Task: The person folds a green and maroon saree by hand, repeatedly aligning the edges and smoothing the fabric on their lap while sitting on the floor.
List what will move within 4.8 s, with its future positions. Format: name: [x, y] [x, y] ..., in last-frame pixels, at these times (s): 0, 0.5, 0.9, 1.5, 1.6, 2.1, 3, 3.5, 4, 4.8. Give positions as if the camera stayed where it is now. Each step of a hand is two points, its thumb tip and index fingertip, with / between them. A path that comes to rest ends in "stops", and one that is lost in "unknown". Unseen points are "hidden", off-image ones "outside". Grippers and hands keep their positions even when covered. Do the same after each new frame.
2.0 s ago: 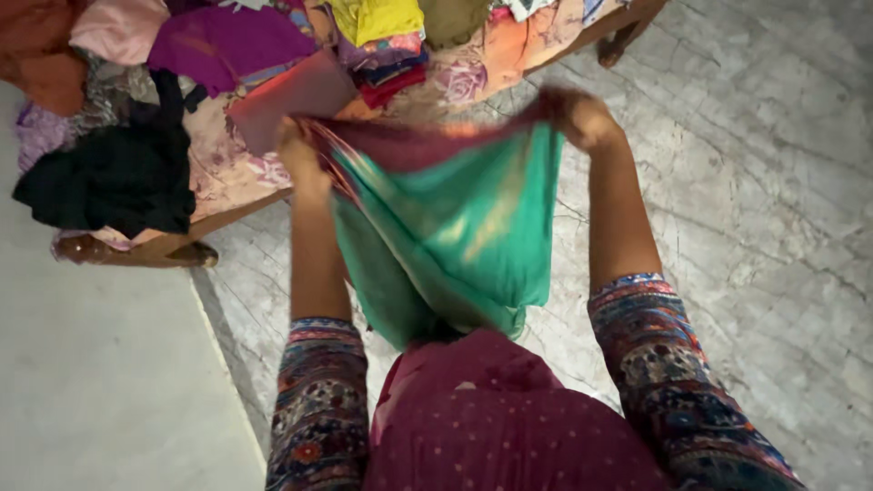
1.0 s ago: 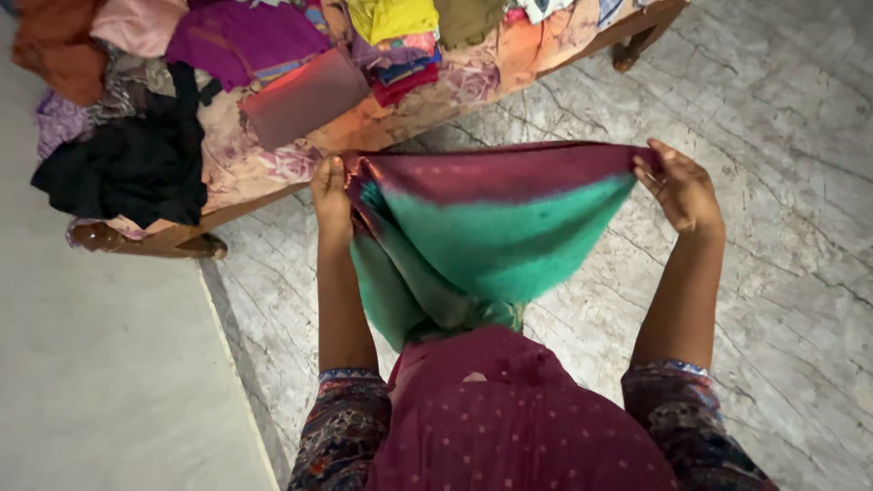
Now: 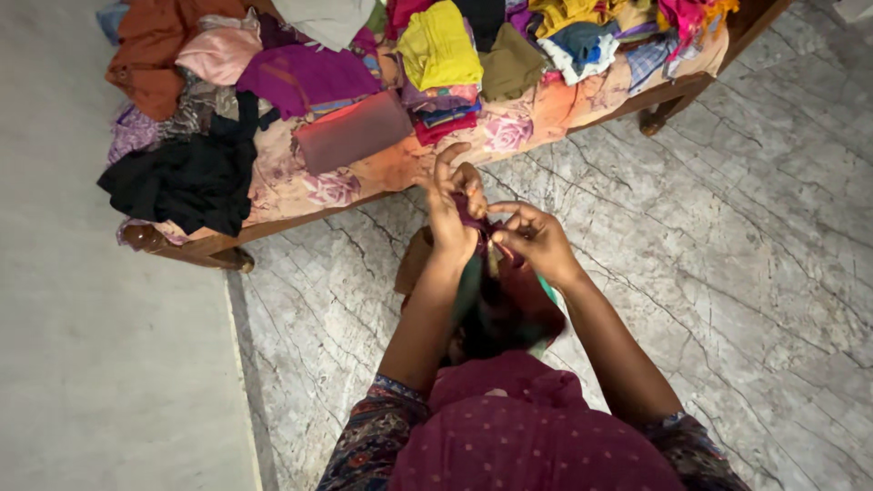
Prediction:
green and maroon saree: [502, 289] [487, 293] [485, 296] [492, 296] [495, 296] [502, 293] [499, 275] [387, 288] [415, 269] [446, 297]
left hand: [414, 175]/[466, 146] [445, 197]/[459, 155] [470, 204]/[462, 159] [488, 231]/[488, 222] [488, 230]/[489, 222] [508, 236]/[512, 219] [476, 230]/[474, 222] [278, 265]/[268, 253] [324, 231]/[317, 229] [443, 205]/[432, 201]
right hand: [495, 238]/[491, 212] [487, 239]/[490, 223] [487, 242]/[489, 232] [505, 243]/[507, 235] [513, 240]/[515, 225] [523, 233]/[528, 205] [520, 194]/[527, 175] [391, 224]/[368, 215] [487, 181]/[492, 172] [437, 255]/[435, 247]

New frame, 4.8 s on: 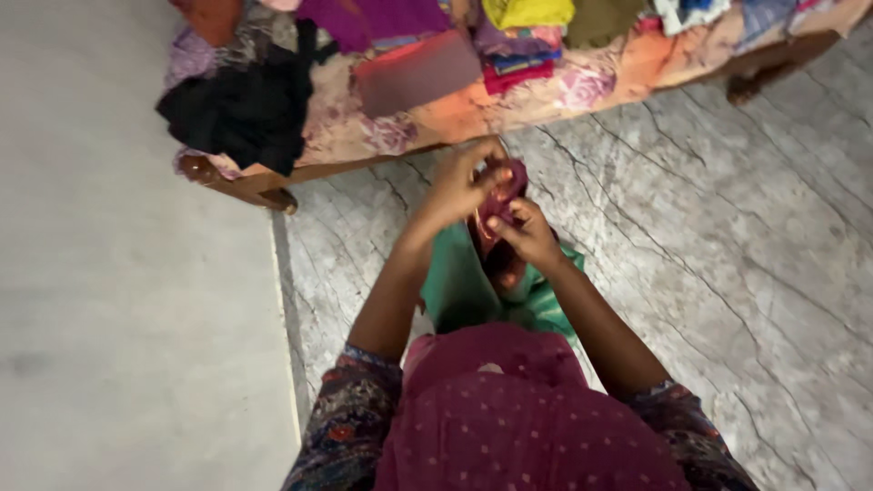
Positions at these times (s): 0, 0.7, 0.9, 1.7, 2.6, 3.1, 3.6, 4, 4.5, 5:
green and maroon saree: [494, 266] [575, 198] [639, 199] [568, 203] [578, 203] [554, 192] [555, 217] [556, 213] [567, 207] [572, 204]
left hand: [510, 169]/[498, 162] [580, 11]/[566, 9] outside [604, 60]/[595, 55] [637, 76]/[623, 72] [583, 60]/[569, 55] [608, 142]/[599, 127] [612, 124]/[599, 115] [619, 100]/[608, 95] [634, 96]/[622, 92]
right hand: [491, 220]/[489, 210] [749, 219]/[757, 213] [863, 237]/outside [574, 226]/[574, 225] [622, 223]/[639, 220] [613, 246]/[613, 230] [594, 206]/[610, 204] [581, 224]/[575, 211] [531, 248]/[542, 242] [545, 258]/[557, 252]

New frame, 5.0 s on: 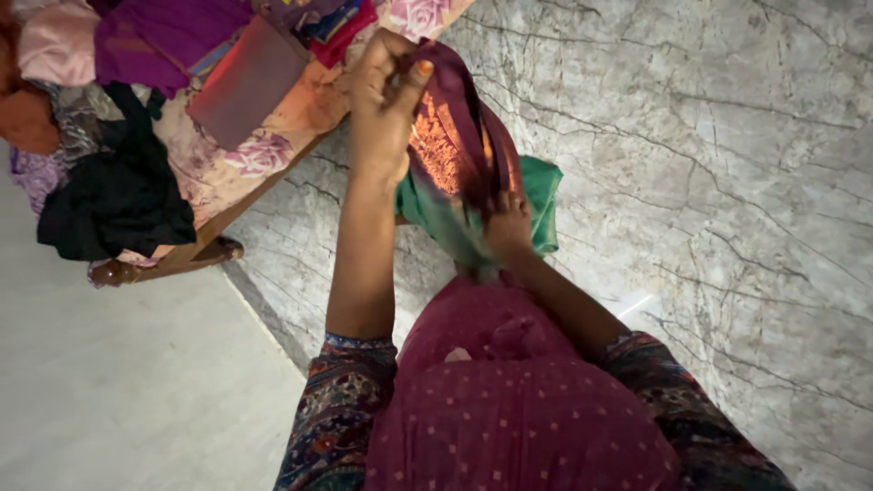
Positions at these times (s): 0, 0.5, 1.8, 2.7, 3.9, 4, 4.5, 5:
green and maroon saree: [467, 166] [477, 168] [427, 199] [456, 226] [474, 231] [472, 223] [495, 174] [520, 205]
left hand: [432, 60]/[417, 63] [455, 61]/[441, 66] [284, 86]/[274, 86] [312, 101]/[320, 99] [447, 149]/[455, 143] [434, 133]/[446, 134] [348, 122]/[355, 107] [446, 154]/[453, 143]
right hand: [483, 214]/[493, 200] [483, 172]/[507, 162] [537, 221]/[537, 216] [540, 192]/[536, 196] [492, 194]/[508, 162] [483, 185]/[509, 144] [671, 63]/[677, 45] [565, 147]/[545, 151]

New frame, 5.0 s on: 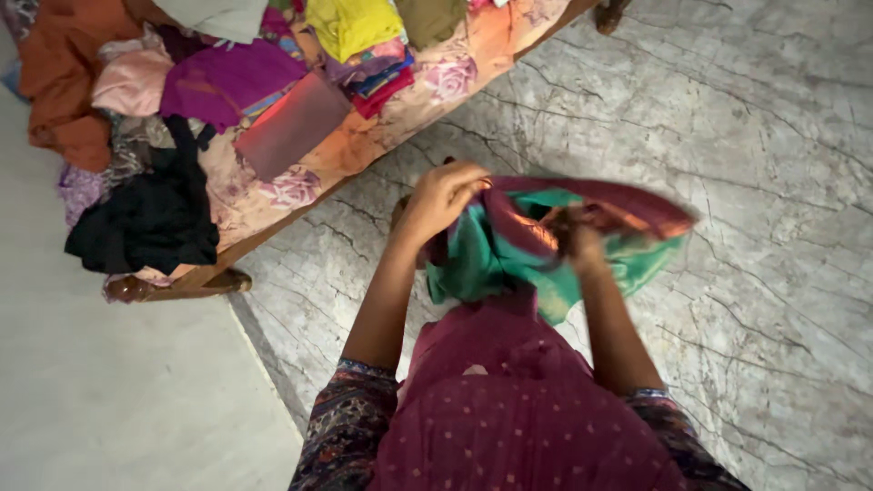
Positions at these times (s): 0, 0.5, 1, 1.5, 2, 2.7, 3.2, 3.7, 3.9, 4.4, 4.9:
green and maroon saree: [539, 239] [510, 261] [504, 246] [522, 225] [500, 211] [582, 222] [552, 239] [557, 231] [561, 228] [569, 232] [555, 231]
left hand: [477, 183]/[485, 174] [504, 200]/[511, 193] [488, 163]/[490, 158] [489, 124]/[491, 121] [442, 83]/[445, 79] [509, 166]/[511, 164] [541, 158]/[544, 156] [559, 128]/[557, 127] [561, 114]/[559, 114] [595, 134]/[593, 134] [560, 118]/[559, 119]
right hand: [580, 191]/[560, 195] [512, 213]/[512, 213] [508, 251]/[527, 241] [491, 278]/[500, 270] [558, 282]/[568, 266] [614, 303]/[613, 288] [567, 237]/[577, 224] [613, 236]/[615, 231] [595, 252]/[602, 243] [561, 209]/[583, 204] [573, 212]/[580, 212]

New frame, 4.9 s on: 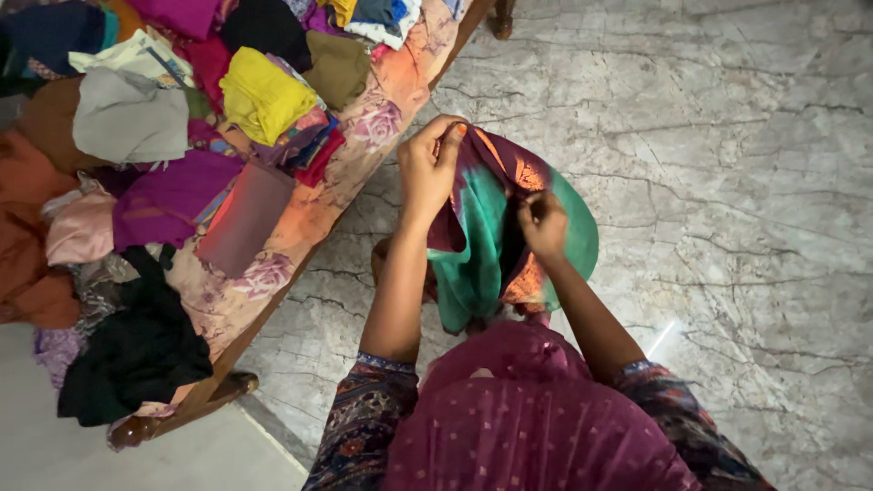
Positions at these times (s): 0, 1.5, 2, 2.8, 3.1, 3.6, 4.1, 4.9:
green and maroon saree: [507, 225] [483, 254] [484, 264] [498, 248] [489, 242] [464, 242] [440, 232] [411, 227]
left hand: [462, 125]/[463, 126] [387, 185]/[390, 187] [435, 199]/[431, 189] [481, 172]/[488, 179] [467, 165]/[474, 176] [412, 170]/[417, 165] [334, 179]/[345, 159] [281, 209]/[300, 181]
right hand: [525, 203]/[531, 200] [586, 201]/[584, 196] [520, 213]/[519, 214] [528, 217]/[541, 207] [503, 218]/[503, 188] [508, 204]/[509, 196] [512, 217]/[519, 204] [491, 186]/[498, 173]

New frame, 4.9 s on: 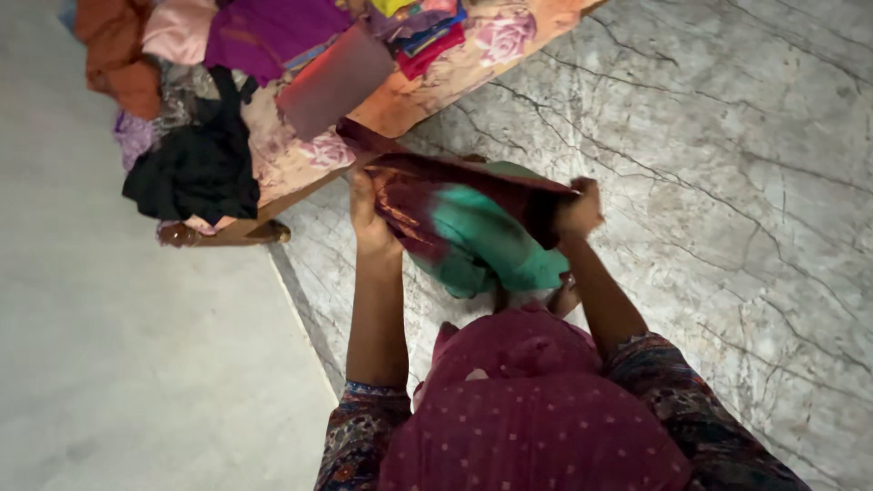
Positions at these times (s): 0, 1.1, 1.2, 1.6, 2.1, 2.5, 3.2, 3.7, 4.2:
green and maroon saree: [471, 218] [477, 232] [478, 234] [477, 234] [471, 240] [487, 235] [486, 241] [494, 242] [497, 241]
left hand: [353, 181]/[380, 151] [367, 169]/[388, 157] [369, 170]/[390, 159] [365, 168]/[383, 159] [363, 176]/[381, 169] [387, 190]/[404, 171] [405, 199]/[421, 184] [413, 195]/[428, 180] [401, 173]/[412, 178]
right hand: [566, 192]/[580, 181] [629, 235]/[628, 237] [625, 237]/[623, 240] [623, 246]/[622, 253] [615, 247]/[605, 238] [604, 235]/[619, 238] [602, 250]/[600, 247] [608, 253]/[614, 245] [636, 225]/[650, 221]

